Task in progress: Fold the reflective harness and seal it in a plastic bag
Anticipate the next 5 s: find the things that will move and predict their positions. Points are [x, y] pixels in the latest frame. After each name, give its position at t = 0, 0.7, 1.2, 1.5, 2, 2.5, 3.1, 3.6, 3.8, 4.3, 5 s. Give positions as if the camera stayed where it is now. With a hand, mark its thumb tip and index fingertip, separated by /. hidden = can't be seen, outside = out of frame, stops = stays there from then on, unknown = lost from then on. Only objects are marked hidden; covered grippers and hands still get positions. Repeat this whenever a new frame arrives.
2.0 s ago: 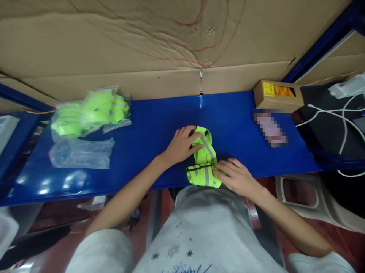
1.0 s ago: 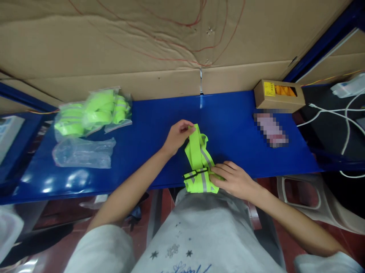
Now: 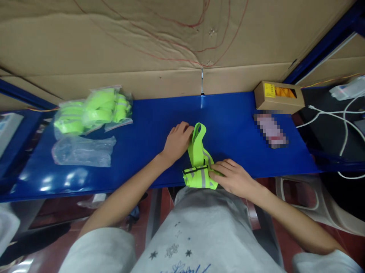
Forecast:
neon yellow reflective harness: [200, 161] [199, 159] [200, 154] [200, 153] [199, 152] [196, 151] [196, 151] [195, 148] [195, 149] [200, 144] [200, 143]
left hand: [188, 134]/[192, 132] [195, 150]/[205, 141] [202, 143]/[213, 135] [203, 144]/[212, 133] [205, 138]/[205, 137] [204, 137]/[204, 138] [201, 136]/[203, 138] [200, 132]/[202, 132] [202, 135]/[203, 134] [200, 135]/[201, 135] [198, 146]/[201, 130]
right hand: [218, 176]/[210, 176] [217, 175]/[209, 174] [210, 167]/[211, 165] [207, 161]/[208, 158] [206, 157]/[204, 150] [207, 155]/[199, 148] [205, 159]/[194, 151] [195, 167]/[193, 150] [194, 162]/[194, 149] [197, 142]/[204, 143] [196, 136]/[202, 133]

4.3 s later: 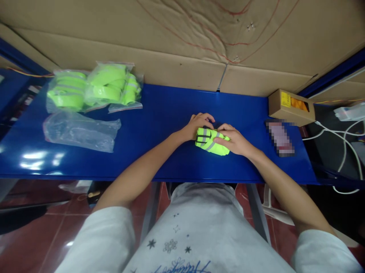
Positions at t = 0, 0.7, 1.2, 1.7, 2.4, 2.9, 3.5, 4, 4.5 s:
neon yellow reflective harness: [212, 142] [213, 141] [214, 142] [214, 132] [213, 133] [213, 132] [211, 133] [212, 132] [219, 125]
clear plastic zip bag: [82, 131] [82, 131] [82, 131] [82, 131] [82, 131] [82, 131] [82, 131] [82, 131] [101, 131]
left hand: [211, 133]/[212, 133] [211, 143]/[216, 128] [207, 148]/[211, 137] [212, 136]/[210, 129] [211, 142]/[207, 130] [217, 138]/[207, 131] [213, 142]/[206, 128] [132, 117]/[123, 105] [61, 127]/[54, 126]
right hand: [213, 140]/[216, 141] [211, 133]/[215, 131] [211, 159]/[212, 138] [215, 136]/[213, 129] [209, 141]/[212, 129] [210, 142]/[212, 126] [209, 141]/[210, 129] [210, 139]/[216, 132] [216, 130]/[225, 124]

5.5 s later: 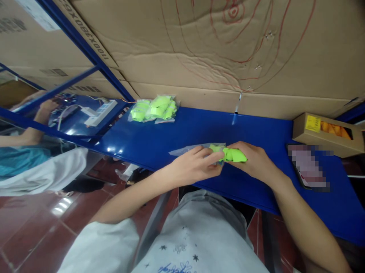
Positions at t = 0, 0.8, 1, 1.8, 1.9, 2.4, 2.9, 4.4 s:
neon yellow reflective harness: [228, 155] [221, 161] [212, 159] [210, 175] [209, 176] [207, 169] [199, 166] [219, 144]
clear plastic zip bag: [197, 151] [196, 162] [203, 160] [202, 174] [201, 175] [197, 167] [198, 166] [219, 144]
left hand: [213, 163]/[216, 166] [224, 174]/[223, 149] [210, 187]/[209, 150] [212, 190]/[211, 161] [211, 187]/[211, 162] [207, 176]/[215, 160] [215, 175]/[219, 155] [214, 121]/[230, 123]
right hand: [227, 160]/[226, 153] [213, 169]/[220, 157] [210, 166]/[218, 149] [211, 178]/[204, 159] [209, 178]/[203, 159] [208, 174]/[209, 156] [212, 171]/[208, 153] [230, 140]/[230, 135]

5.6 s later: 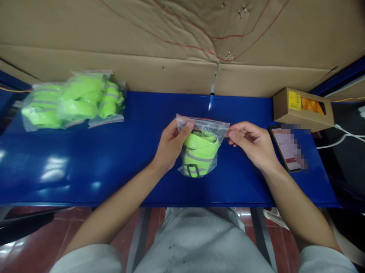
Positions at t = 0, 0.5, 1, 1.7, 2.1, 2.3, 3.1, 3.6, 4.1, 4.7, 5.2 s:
neon yellow reflective harness: [200, 153] [201, 156] [203, 159] [207, 164] [209, 163] [209, 163] [207, 170] [206, 176] [208, 171] [203, 163] [204, 151]
clear plastic zip bag: [201, 146] [202, 149] [204, 152] [208, 158] [210, 157] [209, 157] [207, 164] [205, 170] [208, 167] [203, 159] [205, 148]
left hand: [192, 124]/[195, 124] [195, 127]/[199, 130] [198, 130]/[202, 134] [204, 135]/[206, 137] [202, 133]/[201, 133] [202, 133]/[199, 134] [206, 141]/[203, 143] [212, 149]/[209, 148] [209, 143]/[212, 143] [200, 129]/[203, 135] [191, 120]/[195, 128]
right hand: [228, 133]/[228, 134] [227, 133]/[230, 136] [225, 136]/[228, 139] [220, 140]/[224, 142] [222, 139]/[227, 143] [221, 139]/[225, 142] [218, 144]/[221, 146] [213, 149]/[216, 150] [217, 145]/[218, 146] [223, 135]/[228, 140] [227, 127]/[223, 127]

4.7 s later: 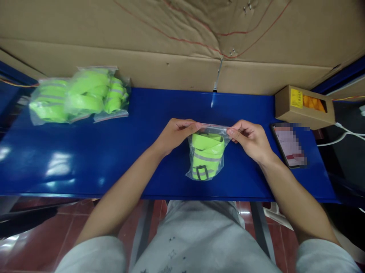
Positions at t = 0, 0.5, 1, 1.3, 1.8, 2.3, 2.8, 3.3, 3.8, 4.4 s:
neon yellow reflective harness: [206, 156] [208, 146] [218, 131] [219, 133] [213, 121] [212, 125] [216, 119] [252, 107] [269, 105] [269, 105]
clear plastic zip bag: [207, 152] [208, 142] [215, 136] [219, 136] [215, 123] [214, 126] [216, 119] [252, 107] [270, 106] [270, 106]
bagged neon yellow harness: [116, 96] [116, 96] [116, 96] [116, 96] [116, 96] [116, 96] [116, 96] [116, 96] [115, 93] [110, 67]
left hand: [204, 124]/[206, 130] [195, 115]/[198, 124] [183, 114]/[196, 123] [207, 133]/[215, 134] [206, 127]/[209, 122] [214, 139]/[212, 126] [209, 128]/[207, 117] [200, 123]/[200, 118] [126, 87]/[117, 76] [109, 85]/[78, 59]
right hand: [226, 130]/[231, 136] [230, 122]/[225, 123] [230, 136]/[231, 136] [230, 141]/[229, 146] [227, 129]/[223, 116] [216, 139]/[215, 126] [225, 128]/[222, 123] [264, 112]/[276, 97] [245, 120]/[248, 109] [232, 127]/[231, 112]

